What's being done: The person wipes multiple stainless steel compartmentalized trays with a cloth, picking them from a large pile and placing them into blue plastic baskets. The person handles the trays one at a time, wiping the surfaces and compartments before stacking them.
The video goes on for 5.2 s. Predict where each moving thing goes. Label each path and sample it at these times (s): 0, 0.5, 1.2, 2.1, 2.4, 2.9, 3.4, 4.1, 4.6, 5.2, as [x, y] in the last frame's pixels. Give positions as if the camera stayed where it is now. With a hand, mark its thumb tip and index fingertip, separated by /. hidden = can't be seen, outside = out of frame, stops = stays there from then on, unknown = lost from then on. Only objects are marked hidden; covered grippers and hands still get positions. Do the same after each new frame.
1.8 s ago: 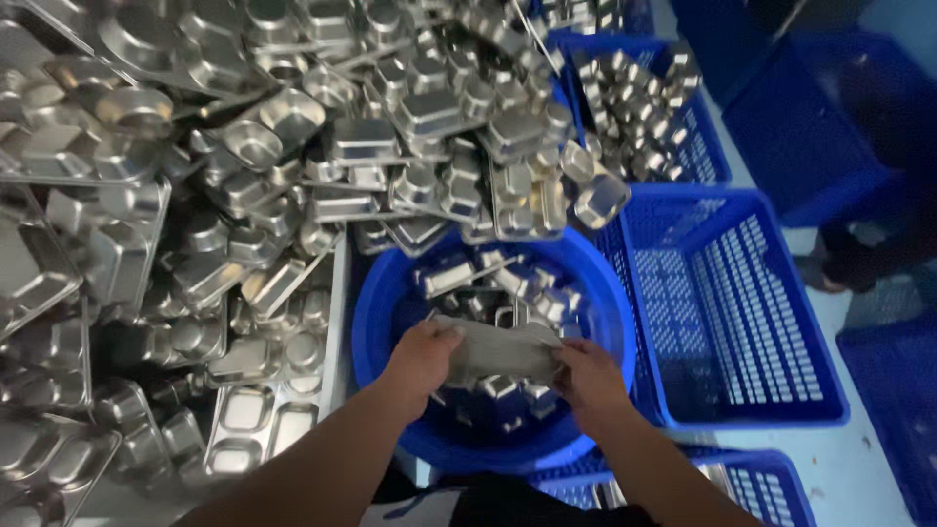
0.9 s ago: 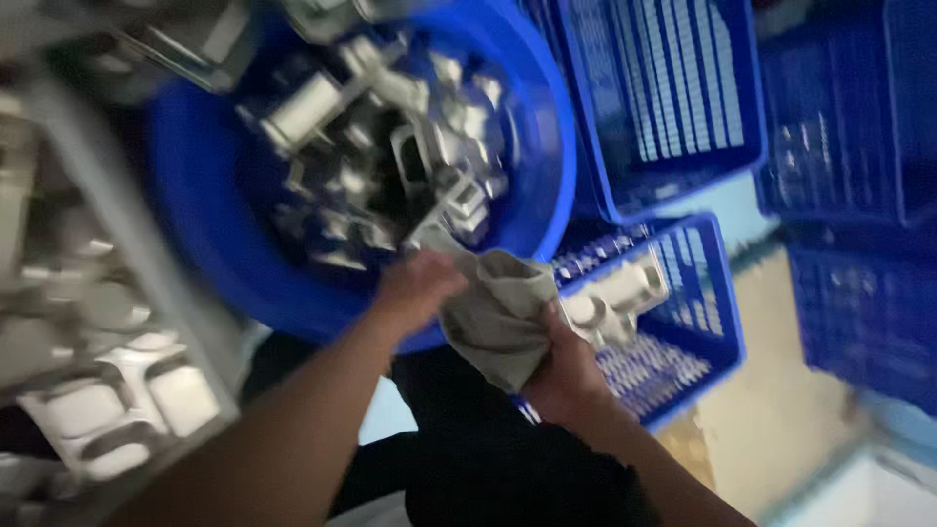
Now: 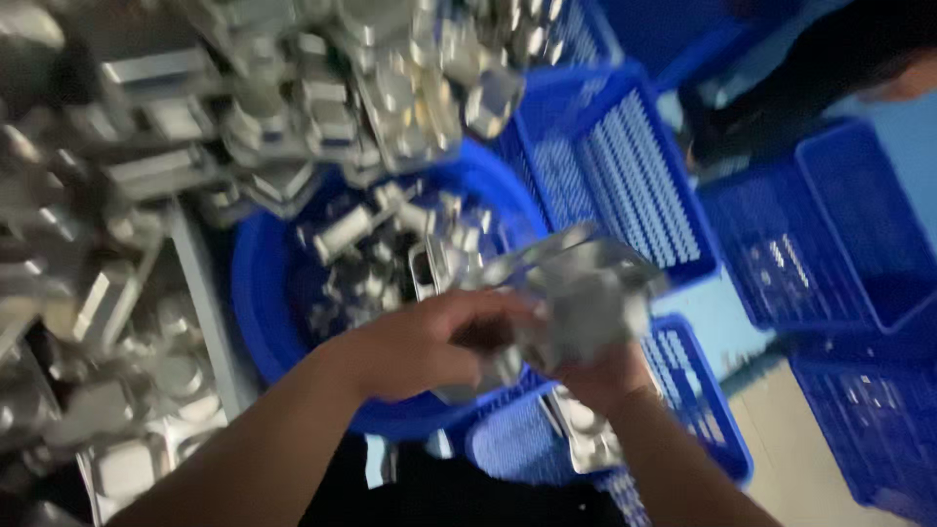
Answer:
grey wiping cloth: [586, 307] [606, 228] [568, 265] outside outside outside outside outside outside [665, 453]
steel compartment tray: [534, 300] [532, 277] [489, 393] outside outside outside outside outside outside outside
left hand: [496, 360]/[531, 309] [564, 211]/[601, 228] [495, 258]/[566, 282] unknown
right hand: [606, 308]/[571, 296] [608, 263]/[550, 252] [582, 329]/[546, 257] outside unknown

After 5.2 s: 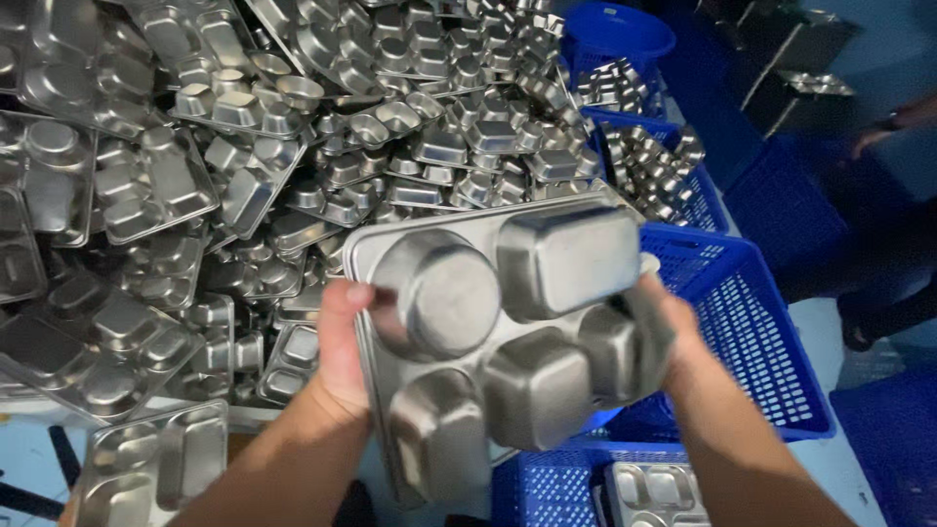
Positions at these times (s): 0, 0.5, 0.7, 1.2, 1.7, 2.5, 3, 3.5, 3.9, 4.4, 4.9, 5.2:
grey wiping cloth: [649, 325] [500, 208] [489, 173] [590, 226] [550, 370] [486, 234] [413, 330] [505, 230] [598, 200] [560, 267] [531, 346] [505, 288]
steel compartment tray: [498, 344] [439, 334] [451, 299] [470, 229] [515, 277] [473, 334] [461, 338] [487, 302] [496, 310] [494, 297] [504, 305] [489, 273]
left hand: [364, 287]/[442, 275] [360, 254]/[435, 237] [358, 237]/[436, 227] [295, 141]/[369, 113] [520, 369]/[570, 277] [424, 240]/[435, 232] [430, 239]/[449, 236] [435, 220]/[458, 198] [387, 215]/[435, 226] [393, 185]/[422, 193] [413, 214]/[432, 205] [389, 189]/[416, 193]
right hand: [656, 261]/[622, 266] [489, 196]/[514, 184] [474, 145]/[495, 129] [505, 197]/[511, 201] [587, 247]/[543, 263] [451, 305]/[473, 278] [401, 295]/[389, 267] [495, 259]/[499, 249] [618, 199]/[617, 205] [515, 267]/[535, 254] [521, 313]/[523, 312] [473, 346]/[487, 265]

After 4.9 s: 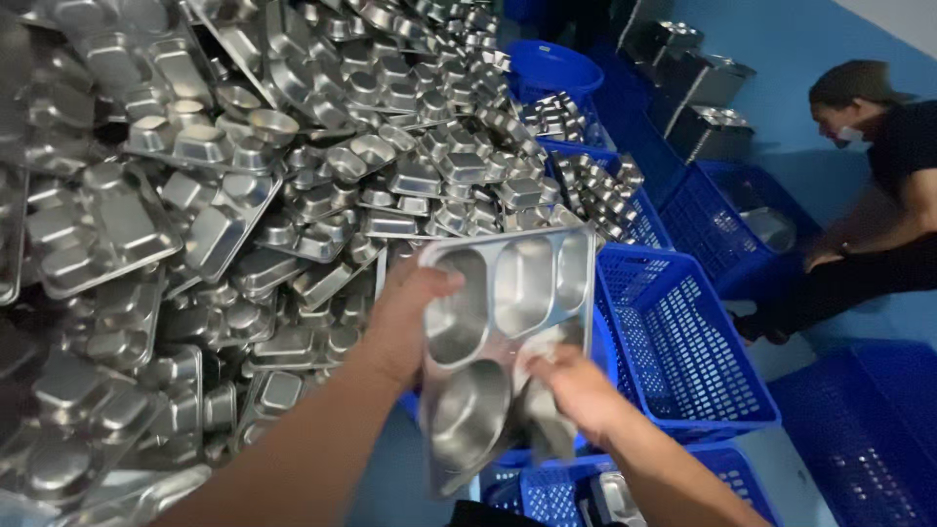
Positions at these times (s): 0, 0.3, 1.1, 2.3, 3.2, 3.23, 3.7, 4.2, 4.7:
grey wiping cloth: [542, 388] [534, 340] [541, 325] outside [514, 463] [508, 462] [429, 446] [449, 384] [458, 324]
steel compartment tray: [501, 344] [491, 315] [509, 308] outside [647, 512] stops
left hand: [443, 273]/[455, 260] [417, 249]/[439, 249] [401, 250]/[425, 248] [600, 474]/[575, 449] [501, 433]/[488, 442] [495, 430]/[483, 441] [430, 396]/[438, 422] [453, 353]/[452, 364] [473, 330]/[481, 332]
right hand: [530, 356]/[528, 353] [503, 401]/[516, 319] [535, 284]/[568, 287] outside [522, 442]/[507, 428] [514, 443]/[499, 426] [435, 437]/[423, 409] [467, 393]/[476, 353] [512, 326]/[510, 332]

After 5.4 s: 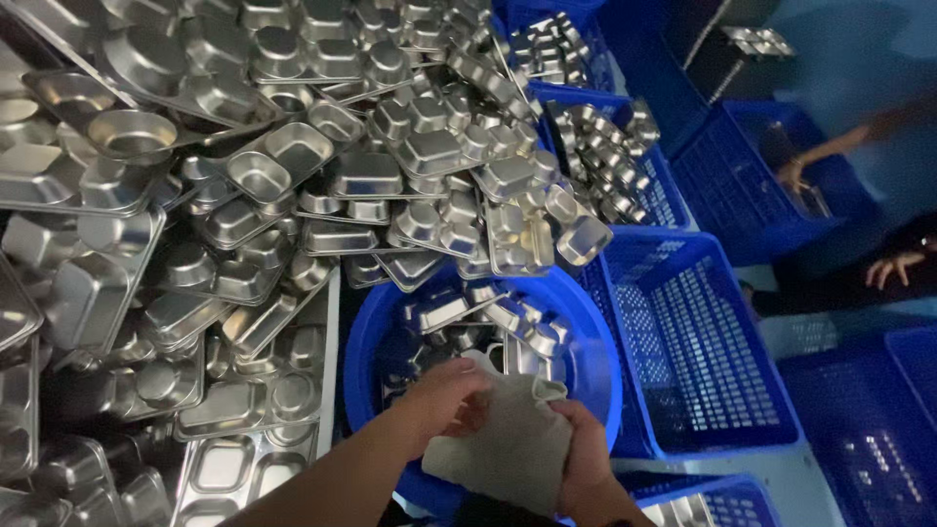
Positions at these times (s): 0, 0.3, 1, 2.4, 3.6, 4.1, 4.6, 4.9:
grey wiping cloth: [505, 436] [511, 407] [549, 496] [595, 416] outside outside outside outside
steel compartment tray: hidden hidden [481, 388] [510, 371] outside outside outside outside
left hand: [487, 382]/[480, 370] [467, 353]/[470, 361] [439, 382]/[443, 389] [473, 488]/[475, 484] [309, 481]/[448, 477] outside/[547, 521] outside/[443, 456] outside
right hand: [557, 405]/[519, 406] [554, 388]/[520, 381] [596, 489]/[577, 486] [622, 365]/[596, 355] outside outside outside outside

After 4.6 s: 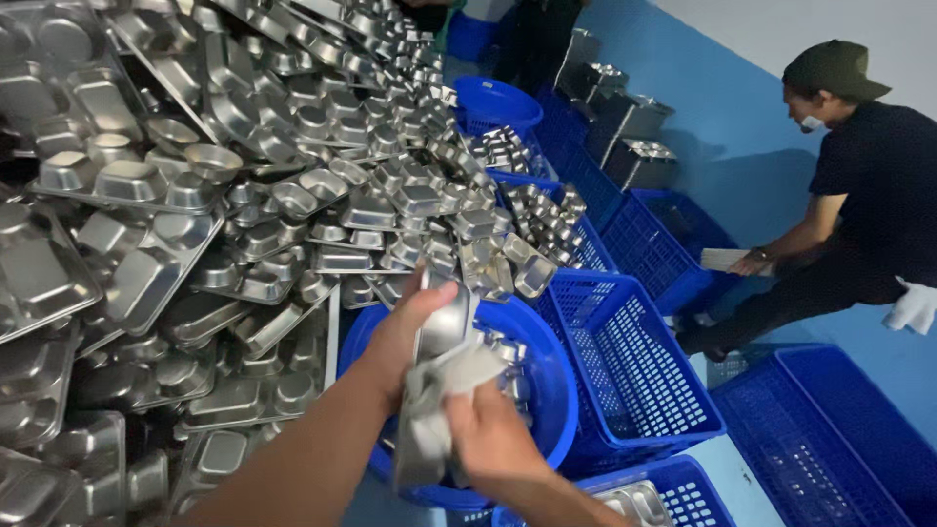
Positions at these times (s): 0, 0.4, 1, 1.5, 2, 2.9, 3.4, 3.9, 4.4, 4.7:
grey wiping cloth: [444, 403] [473, 443] [553, 407] [609, 381] [630, 348] [597, 474] [606, 407] [551, 378] [508, 348] [476, 362]
steel compartment tray: [436, 351] [468, 362] [501, 390] [523, 401] [554, 435] [558, 342] [519, 334] [519, 256] [511, 292] [485, 300]
left hand: [442, 289]/[444, 275] [456, 302]/[478, 321] [471, 322]/[507, 327] [487, 330]/[531, 316] [547, 370]/[575, 369] [546, 273]/[584, 271] [579, 466]/[590, 362] [425, 244]/[457, 239] [532, 274]/[505, 241] [517, 252]/[495, 241]
right hand: [453, 389]/[453, 363] [462, 500]/[482, 389] [537, 442]/[539, 372] [588, 378]/[607, 356] [645, 327]/[611, 317] [584, 391]/[568, 381] [592, 333]/[574, 345] [574, 314]/[555, 319] [545, 290]/[518, 298] [463, 334]/[461, 325]

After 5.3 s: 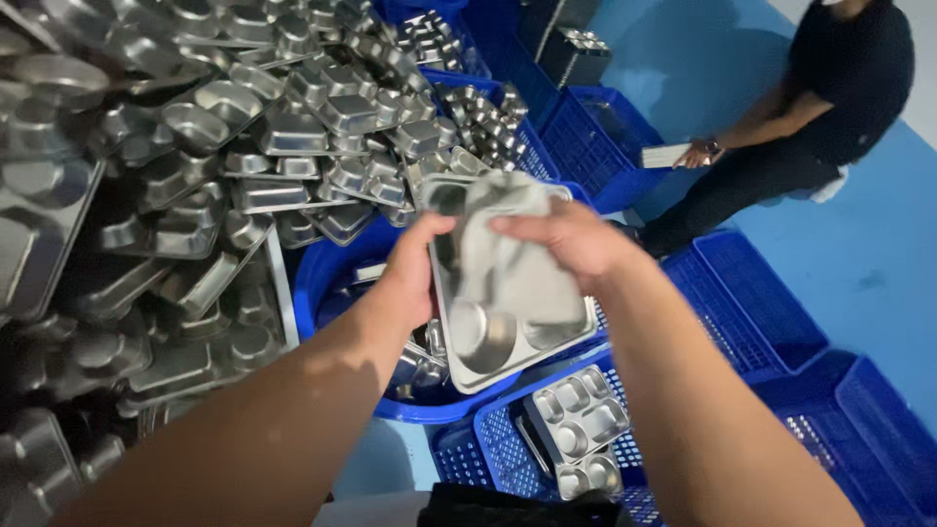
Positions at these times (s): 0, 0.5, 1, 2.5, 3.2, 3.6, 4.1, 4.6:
grey wiping cloth: [512, 256] [521, 227] [580, 198] [506, 445] outside [585, 479] [466, 416] [369, 376]
steel compartment tray: [505, 285] [515, 293] [495, 274] [435, 337] [603, 420] [583, 416] stops
left hand: [446, 213]/[481, 218] [425, 225]/[462, 226] [400, 208]/[447, 204] [423, 315]/[416, 304] [570, 412]/[529, 398] [516, 426]/[493, 444] [457, 372]/[456, 386] [349, 370]/[352, 369]
right hand: [503, 217]/[525, 202] [455, 265]/[508, 204] [553, 223]/[590, 185] [522, 393]/[501, 406] [662, 494]/[644, 513] [591, 447]/[578, 457] [459, 417]/[462, 400] [381, 405]/[411, 347]

